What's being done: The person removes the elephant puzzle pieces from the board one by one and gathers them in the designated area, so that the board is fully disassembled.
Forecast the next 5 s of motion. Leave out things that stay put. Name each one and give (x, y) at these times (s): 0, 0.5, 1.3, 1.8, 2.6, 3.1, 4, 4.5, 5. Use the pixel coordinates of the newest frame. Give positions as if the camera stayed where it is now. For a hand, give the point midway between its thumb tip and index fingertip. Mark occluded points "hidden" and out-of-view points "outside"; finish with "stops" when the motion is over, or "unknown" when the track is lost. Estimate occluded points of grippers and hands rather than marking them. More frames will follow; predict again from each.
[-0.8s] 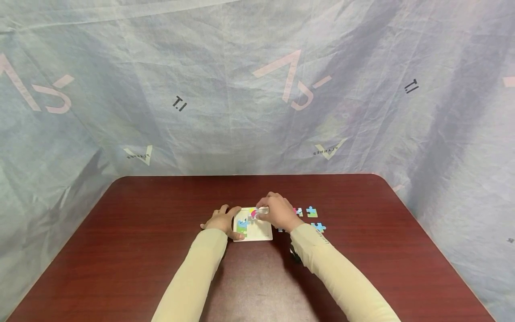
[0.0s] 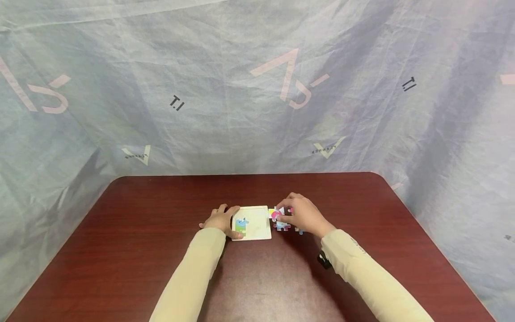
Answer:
pink and yellow puzzle piece: (274, 215) (282, 220) (283, 241) stops
right hand: (279, 216) (289, 222) (290, 242) (291, 242) (272, 221) (256, 219) (247, 222) stops

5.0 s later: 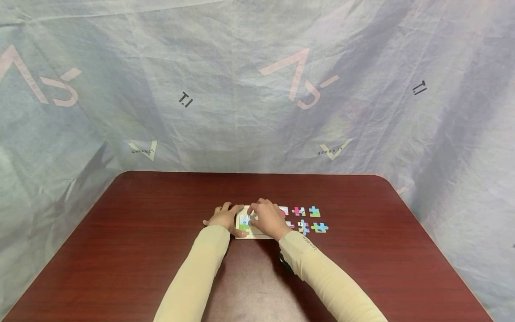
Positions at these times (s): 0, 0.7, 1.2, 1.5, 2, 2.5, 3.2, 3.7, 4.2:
light blue puzzle piece: (245, 220) (245, 220) (245, 221) (246, 220) (246, 220) (250, 218) (251, 218) (256, 216) (264, 214)
right hand: (251, 219) (251, 220) (251, 220) (251, 220) (253, 217) (254, 218) (256, 221) (261, 217) (269, 216)

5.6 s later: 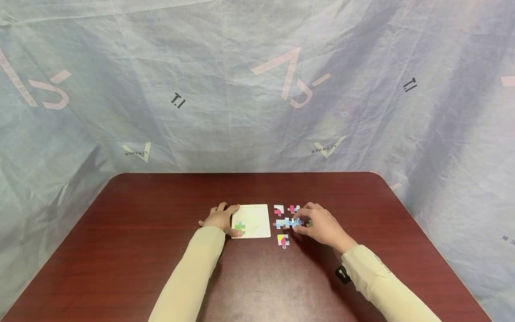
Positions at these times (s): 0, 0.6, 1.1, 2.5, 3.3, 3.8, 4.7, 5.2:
light blue puzzle piece: (293, 223) (299, 233) (300, 239) hidden (301, 240) stops
green puzzle piece: (241, 227) (241, 227) (241, 227) (241, 227) (241, 227) (240, 228) (246, 224) (250, 222)
right hand: (298, 225) (305, 235) (306, 242) (277, 227) (248, 227) (245, 228) (251, 227) (254, 225)

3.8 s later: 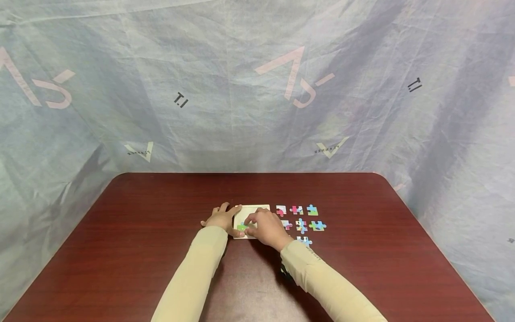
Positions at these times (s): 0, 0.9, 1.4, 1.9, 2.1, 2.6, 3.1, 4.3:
green puzzle piece: (242, 228) (249, 225) (252, 223) (258, 220) (261, 220) (272, 216) (287, 216) (318, 236)
right hand: (248, 229) (254, 228) (256, 226) (263, 223) (266, 223) (277, 220) (294, 219) (324, 238)

